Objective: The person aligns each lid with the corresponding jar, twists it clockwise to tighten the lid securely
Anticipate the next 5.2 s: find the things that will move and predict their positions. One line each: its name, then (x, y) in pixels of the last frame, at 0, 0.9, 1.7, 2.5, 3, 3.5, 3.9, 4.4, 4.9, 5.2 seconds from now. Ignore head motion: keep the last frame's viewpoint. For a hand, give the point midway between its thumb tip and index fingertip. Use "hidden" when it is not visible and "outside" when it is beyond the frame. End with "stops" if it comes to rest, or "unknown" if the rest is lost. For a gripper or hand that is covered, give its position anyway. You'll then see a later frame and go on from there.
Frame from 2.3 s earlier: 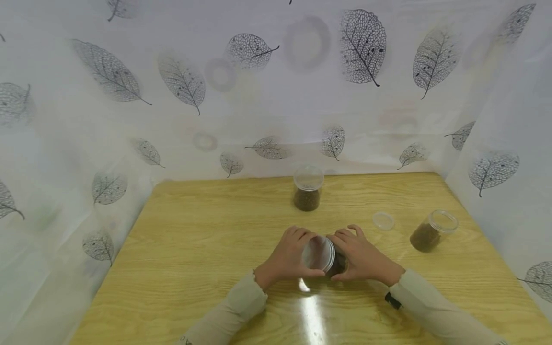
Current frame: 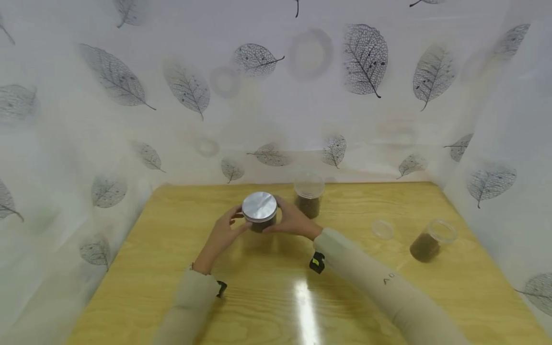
short jar with silver lid: (260, 212) (230, 209) stops
left hand: (248, 216) (222, 215) (211, 216) (284, 238) (343, 245) (366, 229) (387, 234) (388, 237) (383, 237) (381, 236)
right hand: (264, 214) (236, 213) (240, 216) (307, 247) (410, 245) (474, 231) (456, 231) (442, 234) (435, 237) (433, 240)

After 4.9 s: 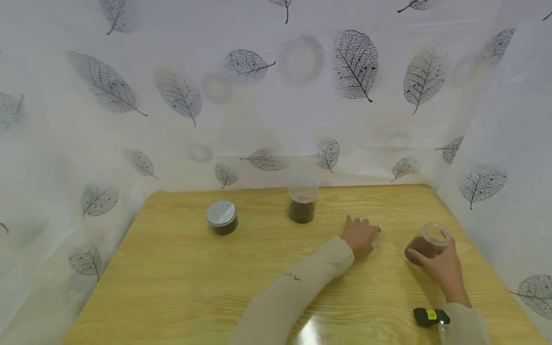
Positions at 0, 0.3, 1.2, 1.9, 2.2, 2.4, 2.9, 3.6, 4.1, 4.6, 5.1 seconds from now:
narrow clear jar with brown contents: (427, 244) (427, 244) (407, 234) (354, 244) (341, 252) (335, 254) (330, 255) stops
clear plastic lid: (375, 239) (374, 239) (345, 233) (310, 237) (301, 243) (302, 246) (305, 251) (313, 251) (314, 251) (314, 252) (311, 249)
left hand: (377, 239) (375, 239) (349, 233) (315, 237) (306, 244) (304, 247) (308, 252) (315, 252) (317, 253) (318, 254) (312, 251)
right hand: (429, 239) (427, 242) (405, 236) (355, 249) (342, 256) (338, 257) (332, 258) (330, 258) (329, 258) (330, 258) (326, 257)

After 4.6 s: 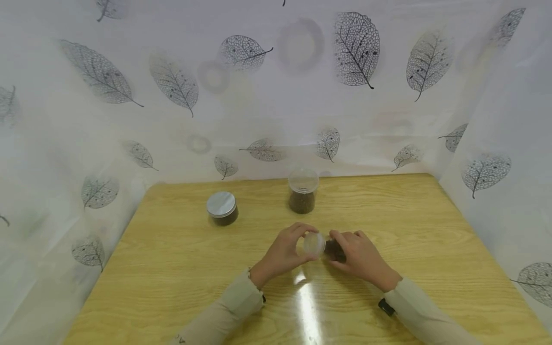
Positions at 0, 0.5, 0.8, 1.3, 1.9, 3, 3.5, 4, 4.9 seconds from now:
narrow clear jar with brown contents: (329, 248) (325, 246) (326, 246) (332, 245) (336, 247) stops
clear plastic lid: (314, 243) (311, 240) (311, 240) (317, 240) (324, 241) (326, 243) (328, 243) (329, 244) (332, 244)
left hand: (318, 246) (312, 242) (313, 243) (318, 243) (326, 242) (329, 245) stops
right hand: (330, 249) (326, 248) (328, 248) (337, 250) (340, 252) stops

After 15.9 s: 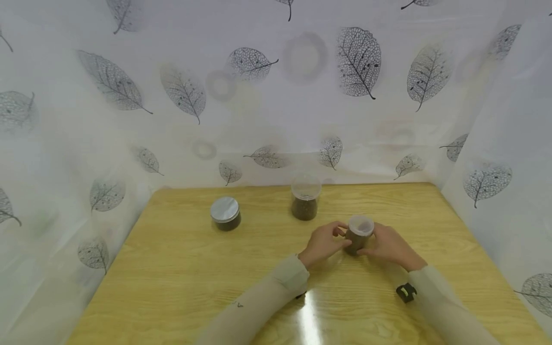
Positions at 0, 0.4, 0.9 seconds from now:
narrow clear jar with brown contents: (357, 237) (369, 224) (374, 212)
clear plastic lid: (361, 225) (372, 213) (377, 201)
left hand: (351, 236) (362, 223) (367, 212)
right hand: (358, 239) (369, 229) (375, 217)

